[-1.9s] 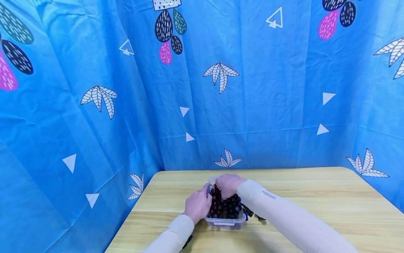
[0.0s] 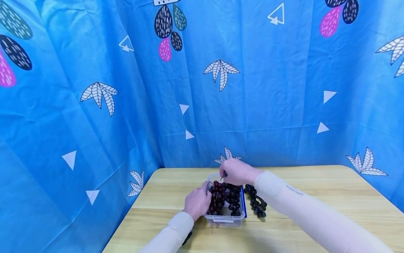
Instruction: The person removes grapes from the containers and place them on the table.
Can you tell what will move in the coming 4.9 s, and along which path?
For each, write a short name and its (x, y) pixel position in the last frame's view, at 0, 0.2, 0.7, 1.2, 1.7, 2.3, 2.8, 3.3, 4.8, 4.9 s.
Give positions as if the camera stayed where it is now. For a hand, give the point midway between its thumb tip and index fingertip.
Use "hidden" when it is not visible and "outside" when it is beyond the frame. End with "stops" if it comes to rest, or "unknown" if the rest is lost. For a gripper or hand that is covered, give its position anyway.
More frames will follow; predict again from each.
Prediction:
dark purple grape bunch: (233, 195) (233, 193) (234, 183) (249, 173) (269, 173) (284, 185) (294, 194) (297, 202) (279, 196) (279, 196)
right hand: (221, 180) (220, 177) (223, 168) (239, 157) (260, 156) (276, 169) (285, 179) (287, 186) (267, 177) (266, 176)

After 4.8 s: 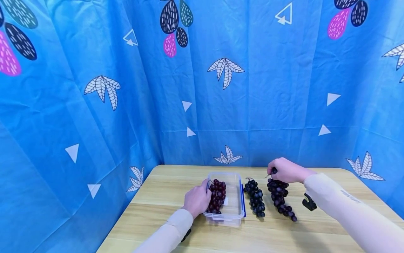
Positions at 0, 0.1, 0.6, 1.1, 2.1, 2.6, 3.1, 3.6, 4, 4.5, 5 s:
right hand: (268, 177) (268, 176) (264, 175) (264, 175) (265, 175) (273, 178) (271, 185) (271, 185) (270, 184) (262, 184) (245, 183)

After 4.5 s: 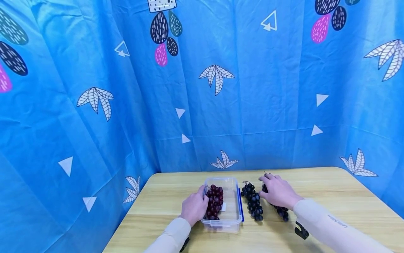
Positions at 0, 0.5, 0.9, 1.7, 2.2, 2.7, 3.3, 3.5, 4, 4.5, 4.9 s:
right hand: (257, 186) (241, 186) (226, 184) (211, 186) (210, 186) (208, 188) (207, 191) (208, 194) (209, 195) (211, 195) (215, 192)

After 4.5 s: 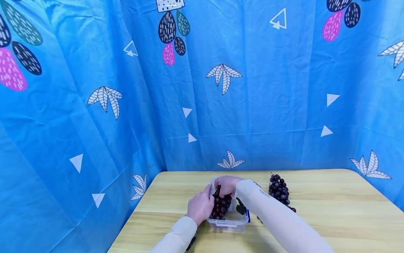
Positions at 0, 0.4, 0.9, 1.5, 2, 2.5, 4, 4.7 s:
red grape bunch: (221, 202) (224, 201) (227, 199) (236, 189) (242, 178) (256, 174) (323, 193) (321, 203)
right hand: (217, 195) (221, 192) (222, 186) (231, 176) (238, 165) (253, 159) (317, 179) (314, 189)

